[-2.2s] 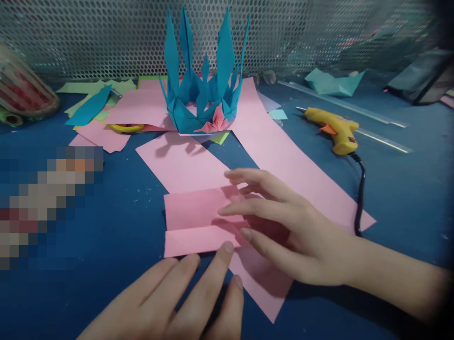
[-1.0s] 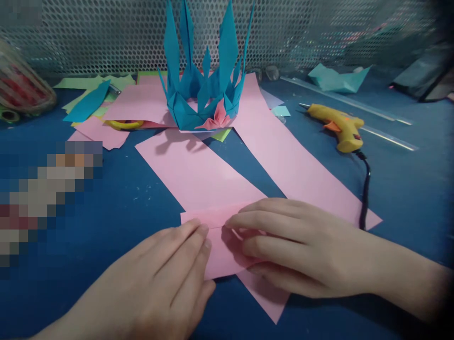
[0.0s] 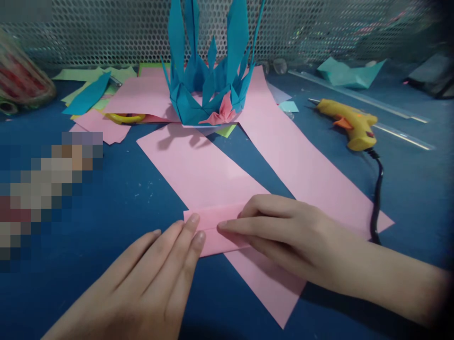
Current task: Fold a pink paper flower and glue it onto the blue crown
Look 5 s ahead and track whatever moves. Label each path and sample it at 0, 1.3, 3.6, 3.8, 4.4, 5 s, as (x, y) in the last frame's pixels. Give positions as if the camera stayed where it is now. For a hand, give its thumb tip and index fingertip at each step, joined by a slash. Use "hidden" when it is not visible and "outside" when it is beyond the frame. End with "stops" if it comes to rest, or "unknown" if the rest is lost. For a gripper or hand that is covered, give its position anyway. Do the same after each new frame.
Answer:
small pink origami paper: (221, 229) (220, 229) (232, 228) (235, 235) (239, 268) (231, 254)
left hand: (179, 288)/(204, 241) (208, 331)/(209, 251) unknown
right hand: (243, 235)/(219, 232) (240, 232)/(220, 235) (276, 212)/(256, 214) (258, 228)/(237, 225) (261, 254)/(248, 256) (259, 256)/(245, 260)

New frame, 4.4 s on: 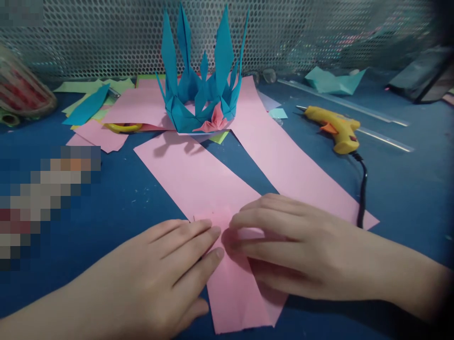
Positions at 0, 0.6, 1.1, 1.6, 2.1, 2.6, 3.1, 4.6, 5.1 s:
small pink origami paper: (230, 268) (222, 255) (218, 238) (215, 233) stops
left hand: (209, 281)/(221, 255) (188, 268)/(206, 269) (203, 249)/(200, 262) (197, 244)/(208, 245) (202, 239)/(204, 242) (206, 254)/(209, 241) (205, 254)/(212, 239) (159, 265)/(203, 263) unknown
right hand: (249, 254)/(239, 257) (247, 256)/(236, 261) (229, 234)/(234, 251) (225, 225)/(237, 244) (226, 222)/(237, 243) (227, 224)/(224, 217) (226, 224)/(218, 222) (239, 265)/(215, 264) (253, 243)/(250, 269)

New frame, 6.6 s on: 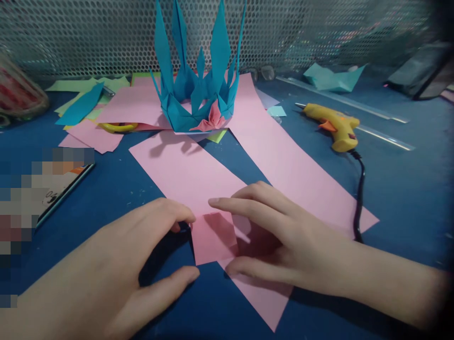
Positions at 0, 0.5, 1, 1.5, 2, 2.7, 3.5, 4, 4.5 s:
small pink origami paper: (214, 237) (222, 244) (227, 226) (215, 237) (209, 225) (213, 231) (212, 228) (209, 222) (209, 224)
left hand: (187, 252)/(191, 223) (186, 259)/(208, 255) (186, 264)/(210, 245) (161, 262)/(196, 252) (179, 255)/(194, 258) (184, 238)/(184, 248) (174, 258)/(196, 243) (198, 260)/(199, 252) (189, 274)/(198, 262)
right hand: (226, 259)/(209, 205) (225, 250)/(212, 224) (255, 247)/(222, 247) (244, 254)/(221, 259) (231, 255)/(230, 255) (229, 231)/(227, 239) (225, 222)/(231, 237) (226, 221)/(233, 234) (225, 219)/(236, 231)

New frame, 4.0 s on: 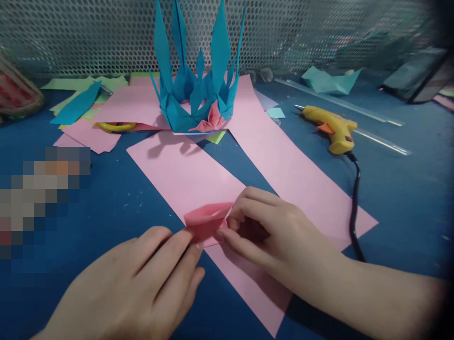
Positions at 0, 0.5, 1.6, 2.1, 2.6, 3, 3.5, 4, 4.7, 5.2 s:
small pink origami paper: (209, 225) (208, 227) (208, 228) (208, 229) (211, 230) (210, 238) (227, 240) (218, 246) (217, 234) (215, 236)
left hand: (198, 265)/(198, 256) (188, 280)/(197, 267) (188, 295)/(195, 261) (199, 288)/(204, 259) unknown
right hand: (226, 224)/(233, 237) (225, 221)/(236, 234) (261, 228)/(246, 244) (220, 235)/(205, 191) (226, 226)/(204, 198) (234, 258)/(199, 219) (243, 236)/(246, 254) (231, 263)/(221, 261) (225, 238)/(221, 251) (221, 248)/(216, 256)

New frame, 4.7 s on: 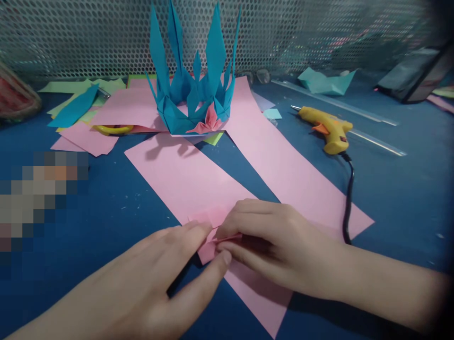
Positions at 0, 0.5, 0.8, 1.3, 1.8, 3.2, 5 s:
left hand: (186, 272)/(223, 253) (197, 260)/(203, 257) (190, 254)/(205, 260) (195, 247)/(196, 258) (180, 270)/(207, 254) (172, 266)/(209, 254) (177, 267)/(208, 228)
right hand: (222, 240)/(219, 252) (219, 250)/(214, 258) (217, 248)/(216, 259) (218, 238)/(205, 240) (215, 237)/(204, 241) (216, 234)/(216, 239) (231, 231)/(222, 234)

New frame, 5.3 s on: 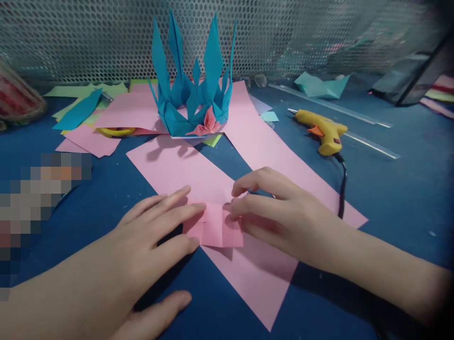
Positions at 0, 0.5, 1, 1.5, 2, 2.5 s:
small pink origami paper: (213, 225) (216, 226) (214, 234) (211, 237) (216, 242) (216, 244)
left hand: (179, 272)/(203, 246) (199, 281)/(215, 251) (205, 293)/(213, 259) (206, 295)/(212, 262) (205, 293)/(224, 282) (206, 296)/(222, 285)
right hand: (240, 209)/(231, 218) (230, 229)/(229, 225) (238, 232)/(226, 242) (241, 236)/(225, 241) (235, 225)/(235, 237) (237, 225)/(227, 235)

